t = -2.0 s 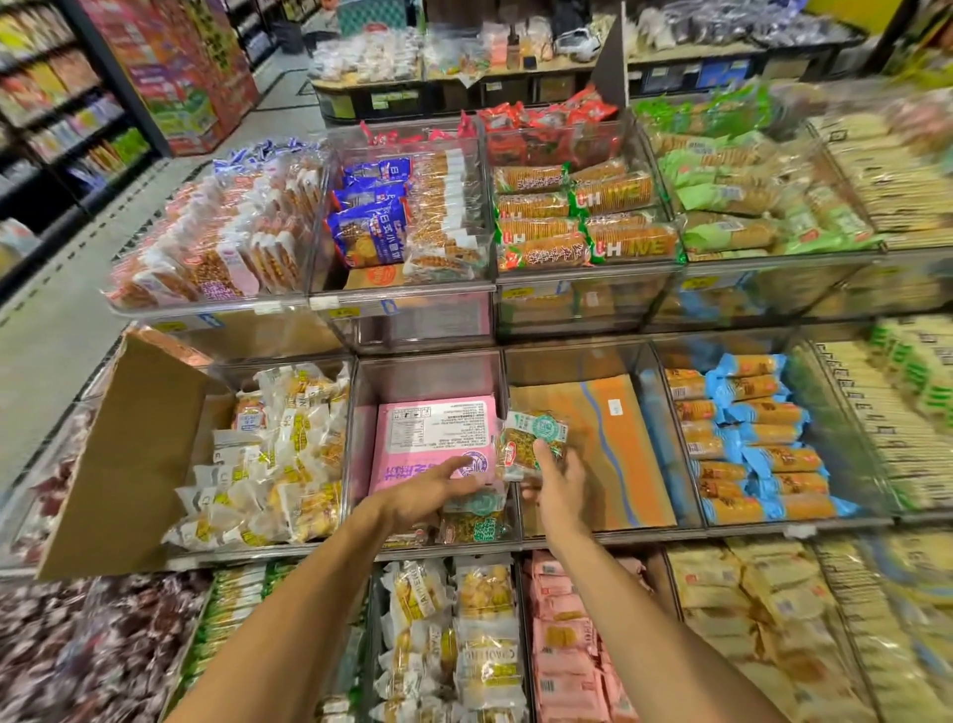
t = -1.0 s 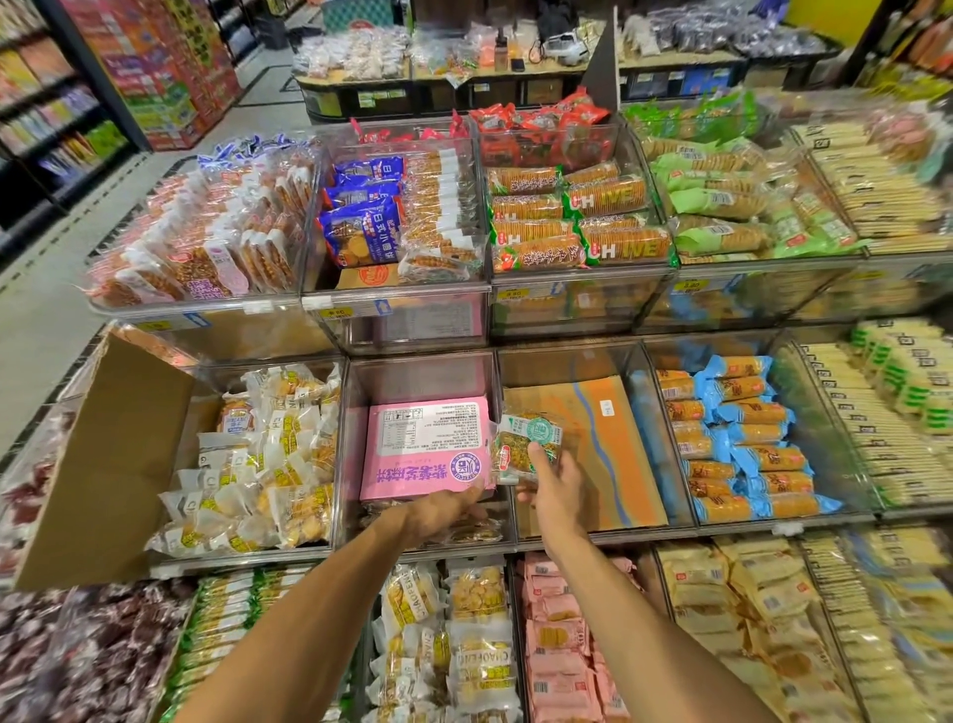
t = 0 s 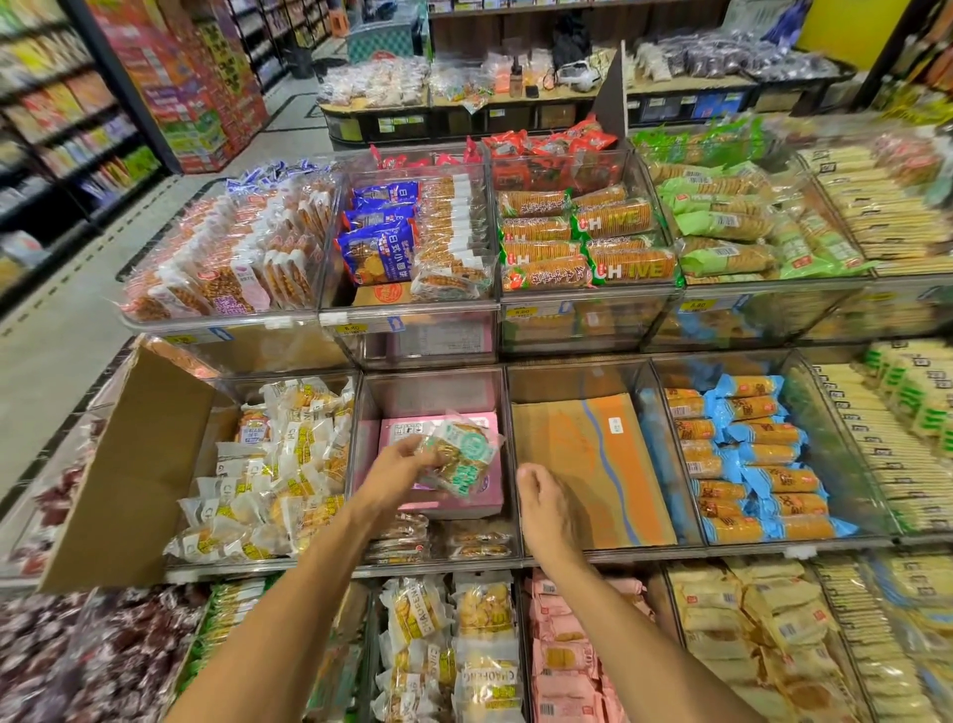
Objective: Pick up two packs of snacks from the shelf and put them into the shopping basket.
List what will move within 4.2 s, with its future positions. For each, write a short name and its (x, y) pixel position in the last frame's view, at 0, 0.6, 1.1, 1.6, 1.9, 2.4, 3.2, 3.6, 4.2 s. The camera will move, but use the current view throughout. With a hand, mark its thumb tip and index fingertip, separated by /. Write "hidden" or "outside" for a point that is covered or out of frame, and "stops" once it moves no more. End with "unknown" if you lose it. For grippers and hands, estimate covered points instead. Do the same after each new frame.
clear snack pack with teal label: (459, 456) (471, 502) (480, 526) stops
left hand: (444, 464)/(449, 456) (459, 511)/(474, 485) (463, 458)/(480, 500) (471, 479)/(483, 508) (476, 483)/(470, 517) (466, 470)/(477, 518) (464, 469)/(450, 516) (471, 484)/(457, 513) (533, 419)/(513, 389)
right hand: (524, 466)/(514, 472) (519, 468)/(517, 487) (520, 468)/(518, 481) (520, 467)/(520, 480) (521, 468)/(521, 478) (521, 467)/(519, 482) (521, 468)/(519, 484) (522, 468)/(518, 483) (588, 424)/(617, 398)

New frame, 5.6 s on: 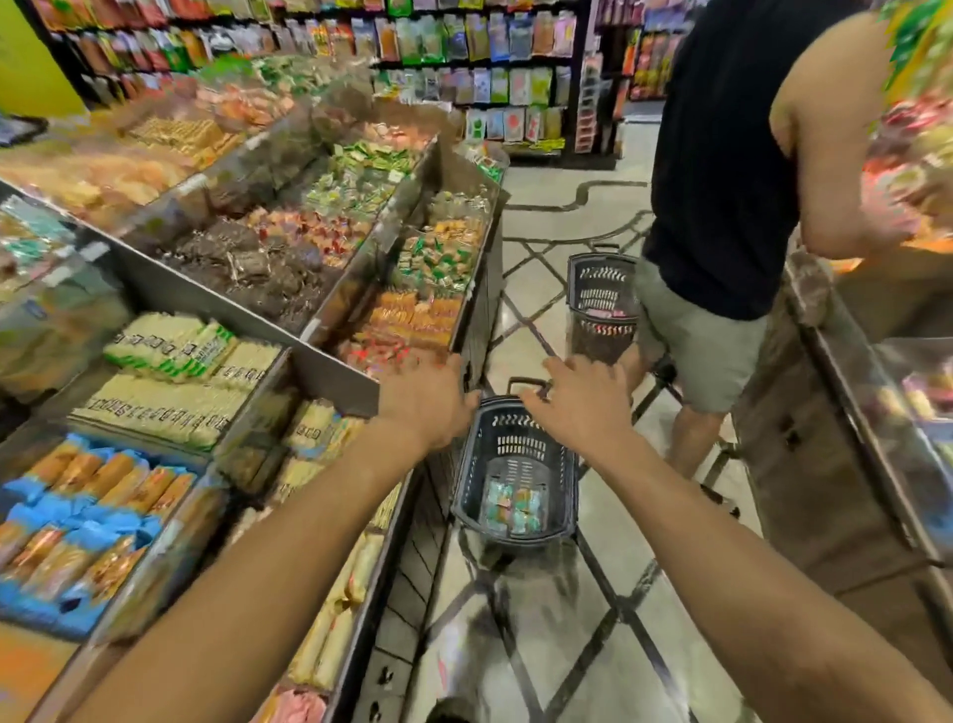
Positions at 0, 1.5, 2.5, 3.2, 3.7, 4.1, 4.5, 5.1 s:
clear snack pack with teal label: (497, 519) (497, 519) (497, 518) (500, 510) (507, 437) (520, 355) (485, 288) (238, 401)
clear snack pack with teal label: (526, 522) (526, 522) (523, 523) (526, 515) (551, 423) (580, 340) (560, 263) (336, 320)
left hand: (476, 393)/(446, 368) (496, 492)/(489, 484) (499, 516)/(482, 516) (503, 512)/(488, 508) (513, 434)/(502, 445) (526, 340)/(508, 365) (488, 277)/(479, 294) (223, 401)/(221, 409)
right hand: (523, 388)/(549, 370) (534, 479)/(542, 478) (521, 516)/(538, 519) (517, 514)/(530, 519) (549, 427)/(553, 428) (579, 339)/(581, 346) (556, 257)/(555, 270) (325, 317)/(328, 331)

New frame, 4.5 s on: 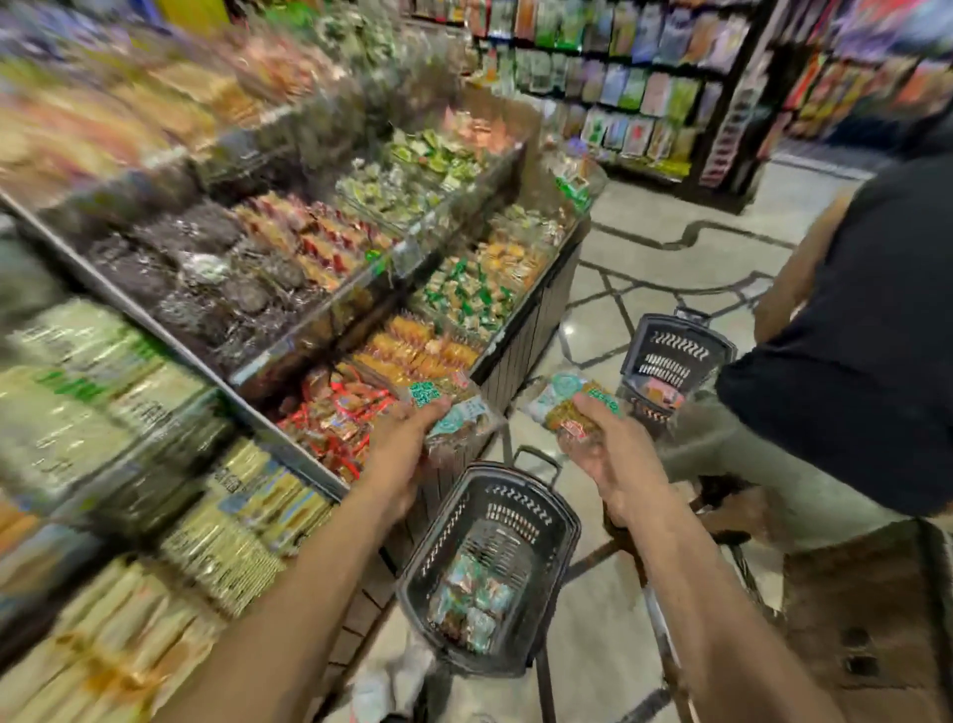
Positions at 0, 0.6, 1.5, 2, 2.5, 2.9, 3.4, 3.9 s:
clear snack pack with teal label: (451, 413) outside hidden hidden hidden outside outside outside
clear snack pack with teal label: (572, 408) (152, 454) hidden hidden hidden outside outside outside
left hand: (457, 402)/(449, 410) outside unknown
right hand: (569, 400)/(570, 405) (122, 454)/(159, 452) unknown

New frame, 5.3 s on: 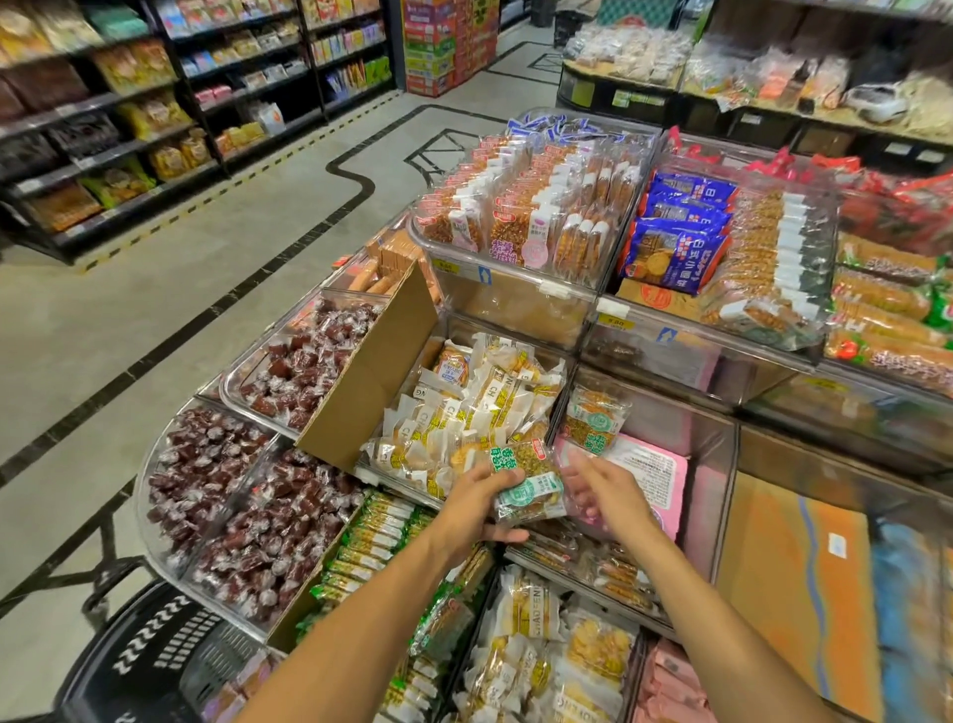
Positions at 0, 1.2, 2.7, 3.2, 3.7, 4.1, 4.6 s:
clear snack pack with teal label: (526, 483) (587, 449) (590, 441) (592, 445) (594, 464) (596, 486) hidden
left hand: (526, 475)/(519, 479) (527, 504)/(523, 499) (529, 501)/(520, 500) (526, 489)/(526, 492) (653, 480)/(644, 448) outside/(901, 655) outside
right hand: (570, 452)/(564, 469) (599, 451)/(626, 439) (579, 456)/(618, 432) (590, 456)/(627, 444) (734, 511)/(770, 510) outside unknown

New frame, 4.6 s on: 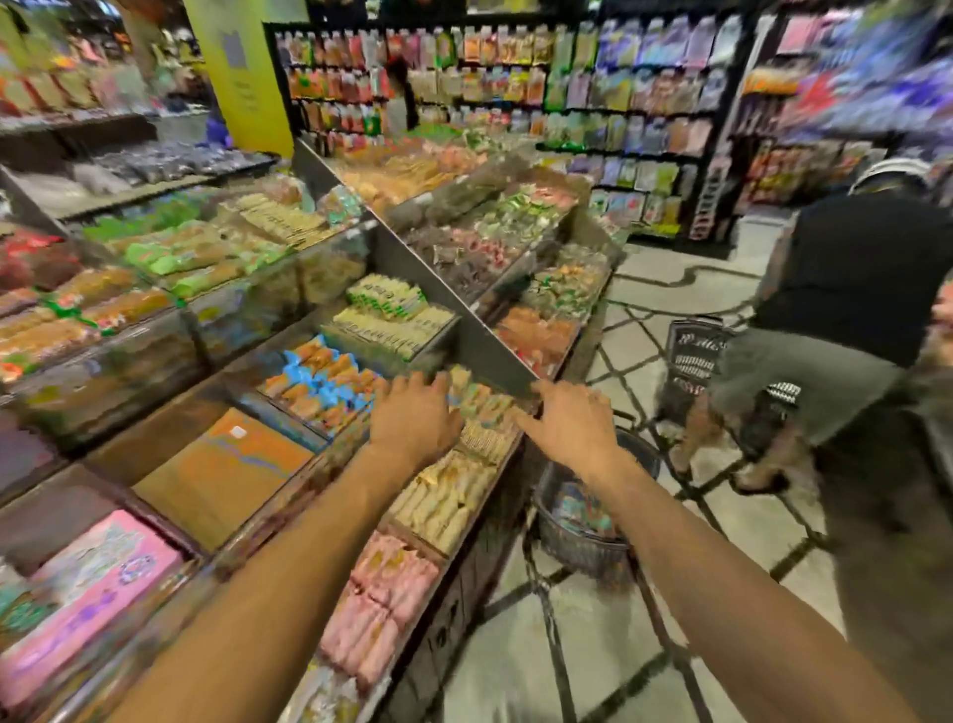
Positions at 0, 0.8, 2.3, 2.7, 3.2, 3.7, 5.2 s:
clear snack pack with teal label: hidden (572, 508) (572, 508) (572, 508) (575, 509) (577, 499) (610, 301)
clear snack pack with teal label: hidden (598, 520) (598, 520) (598, 520) (597, 519) (596, 512) (660, 312)
left hand: (457, 413)/(438, 387) (612, 364)/(602, 348) (584, 489)/(578, 482) (570, 500)/(558, 497) (575, 509)/(561, 504) (574, 501)/(567, 492) (618, 296)/(605, 308)
right hand: (511, 411)/(534, 391) (652, 376)/(670, 375) (609, 496)/(616, 499) (601, 514)/(609, 520) (602, 517)/(613, 524) (598, 509)/(601, 511) (671, 303)/(665, 312)

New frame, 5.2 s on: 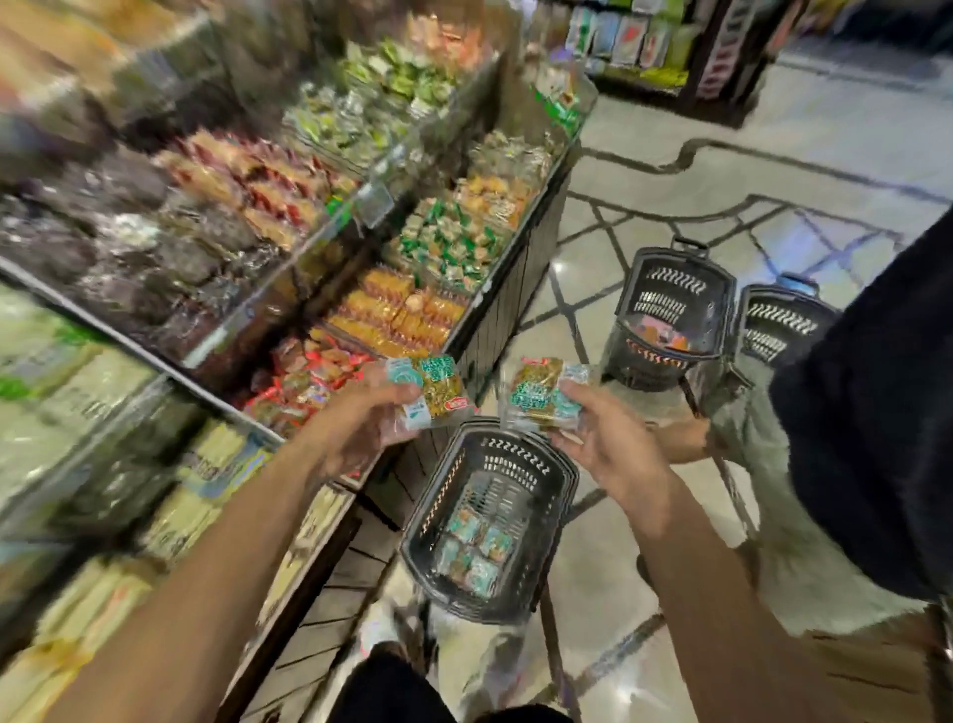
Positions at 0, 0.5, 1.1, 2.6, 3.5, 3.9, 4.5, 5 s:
clear snack pack with teal label: (426, 391) outside outside hidden hidden hidden hidden hidden
clear snack pack with teal label: (543, 392) (220, 409) outside outside outside outside outside outside
left hand: (429, 399)/(427, 392) (30, 531)/(32, 531) outside unknown
right hand: (558, 390)/(554, 390) (211, 407)/(240, 393) outside outside outside outside outside outside

